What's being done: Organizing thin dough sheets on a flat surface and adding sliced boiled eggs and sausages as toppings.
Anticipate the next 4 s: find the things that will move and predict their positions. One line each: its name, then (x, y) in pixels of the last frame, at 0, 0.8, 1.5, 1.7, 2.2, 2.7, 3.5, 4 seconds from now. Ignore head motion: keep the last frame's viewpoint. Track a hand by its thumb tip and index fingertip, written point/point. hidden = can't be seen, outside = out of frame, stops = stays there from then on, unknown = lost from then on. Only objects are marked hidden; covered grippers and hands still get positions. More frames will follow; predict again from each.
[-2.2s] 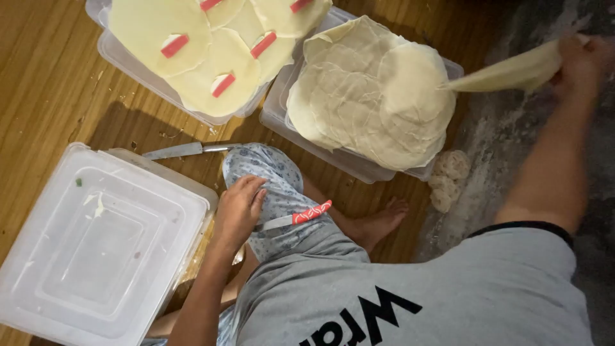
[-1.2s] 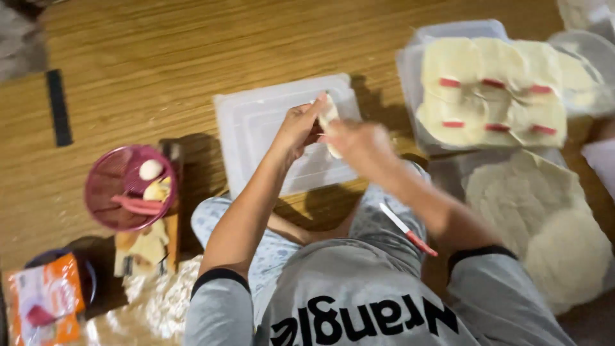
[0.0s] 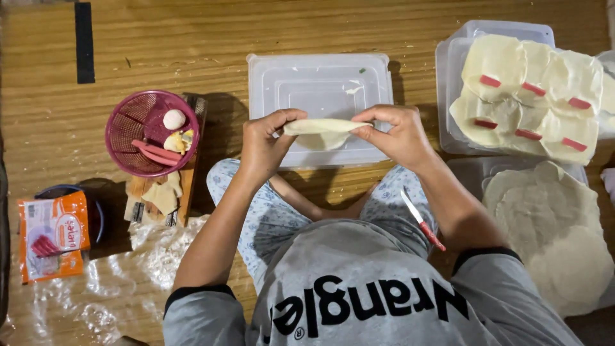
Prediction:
round thin dough sheet: (324, 130) (309, 165) (327, 132) (337, 139) (317, 88) (313, 112) stops
left hand: (305, 127)/(308, 115) (311, 168)/(308, 163) (312, 140)/(308, 128) (300, 139)/(304, 112) (294, 90)/(288, 84) (290, 133)/(294, 125) (308, 165)/(297, 130) (317, 149)/(328, 133)
right hand: (352, 132)/(352, 123) (324, 165)/(329, 156) (359, 128)/(368, 129) (362, 126)/(376, 110) (351, 79)/(346, 73) (342, 129)/(336, 122) (347, 148)/(341, 132) (566, 241)/(564, 237)

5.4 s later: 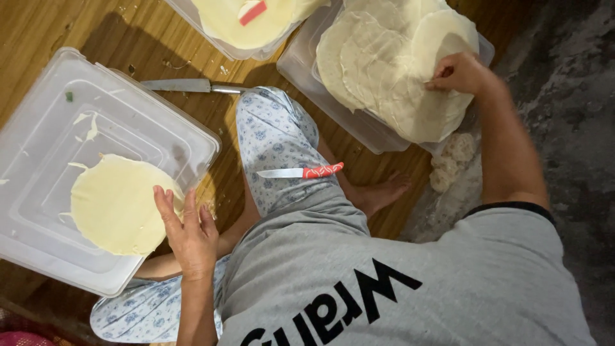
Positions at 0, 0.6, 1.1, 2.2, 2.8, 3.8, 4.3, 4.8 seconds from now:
round thin dough sheet: (444, 48) (444, 48) (438, 50) (438, 51) (457, 50) (484, 49) (573, 38) (250, 69)
left hand: (201, 209)/(194, 188) (198, 209)/(190, 189) (198, 209)/(189, 189) (199, 213)/(191, 193) (198, 213)/(190, 192) (192, 220)/(183, 200) (193, 217)/(184, 198) (241, 171)/(218, 145)
right hand: (431, 88)/(438, 84) (448, 67)/(442, 67) (419, 89)/(432, 76) (428, 69)/(441, 69) (475, 56)/(479, 52) (516, 47)/(520, 45) (613, 9)/(603, 11) (276, 36)/(269, 42)

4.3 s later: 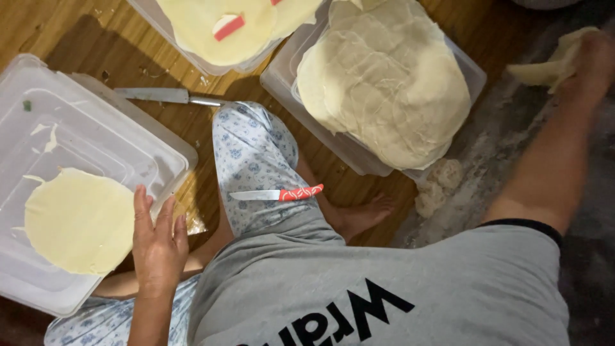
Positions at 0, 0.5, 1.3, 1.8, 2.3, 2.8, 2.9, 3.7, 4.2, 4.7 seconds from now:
round thin dough sheet: (557, 62) (252, 68) (164, 270) (123, 290) (116, 298) (174, 243) (161, 228) (147, 176) (147, 165) (168, 153)
left hand: (180, 219)/(172, 198) (233, 174)/(210, 147) (112, 291)/(124, 290) outside/(50, 339) outside (139, 300)/(134, 284) (128, 276)/(126, 274) (137, 223)/(137, 213) (184, 222)/(143, 201) (192, 209)/(163, 187)
right hand: (593, 39)/(585, 40) (274, 42)/(267, 47) (100, 218)/(156, 226) (112, 188)/(105, 242) (119, 282)/(118, 287) (180, 232)/(163, 232) (160, 214)/(146, 215) (179, 186)/(158, 193) (202, 194)/(170, 181) (417, 105)/(417, 104)

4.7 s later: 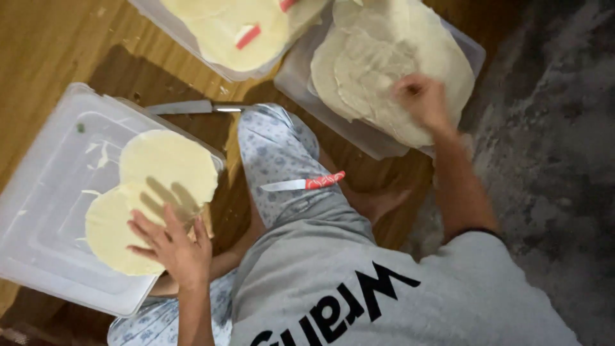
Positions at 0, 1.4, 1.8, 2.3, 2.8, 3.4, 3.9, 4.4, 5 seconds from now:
round thin dough sheet with a slit: hidden hidden hidden hidden hidden (428, 64) (425, 64) (429, 61) (458, 50)
left hand: (198, 220)/(168, 203) (231, 202)/(219, 182) (232, 201)/(218, 182) (231, 203)/(219, 181) (229, 202)/(218, 183) (231, 198)/(215, 183) (227, 203)/(215, 183) (227, 205)/(213, 184) (220, 213)/(207, 192)
right hand: (397, 94)/(397, 92) (464, 91)/(468, 99) (465, 87)/(473, 89) (436, 102)/(443, 96) (429, 112)/(441, 103) (432, 97)/(434, 97) (428, 89)/(443, 83) (453, 62)/(455, 54) (498, 25)/(497, 31)

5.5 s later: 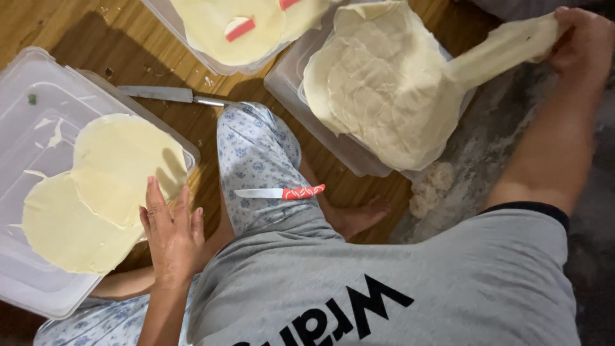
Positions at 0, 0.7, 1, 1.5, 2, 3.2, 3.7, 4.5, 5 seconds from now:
round thin dough sheet with a slit: (503, 50) (477, 65) (475, 62) (550, 10) (158, 192) (74, 344) outside outside (88, 338)
left hand: (200, 210)/(186, 186) (204, 214)/(193, 190) (207, 210)/(196, 186) (208, 216)/(196, 190) (117, 176)/(171, 168) outside outside/(53, 340) outside outside/(54, 326)
right hand: (569, 11)/(562, 8) (479, 43)/(495, 49) (474, 66)/(493, 47) (557, 4)/outside (175, 208)/(175, 187) (88, 290)/(90, 279) (80, 289)/(82, 288) (28, 331)/(28, 331) (94, 269)/(82, 261)

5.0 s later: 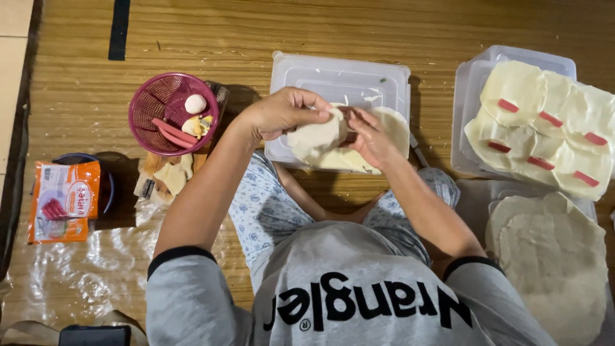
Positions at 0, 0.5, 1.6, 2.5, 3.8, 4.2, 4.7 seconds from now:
round thin dough sheet with a slit: (317, 135) (311, 132) (304, 99) (296, 121) (248, 155) stops
torn dough scrap: (174, 175) (174, 175) (174, 175) (174, 175) (166, 193) (198, 207) (208, 211)
left hand: (329, 116)/(332, 111) (310, 132)/(311, 120) (283, 105)/(287, 100) (291, 162)/(292, 144) (166, 191)/(172, 190) (184, 193)/(196, 193) (217, 199)/(211, 181)
right hand: (347, 115)/(341, 106) (335, 113)/(340, 123) (337, 92)/(333, 90) (327, 156)/(321, 150) (207, 188)/(186, 162) (206, 178)/(206, 186) (205, 198)/(212, 190)

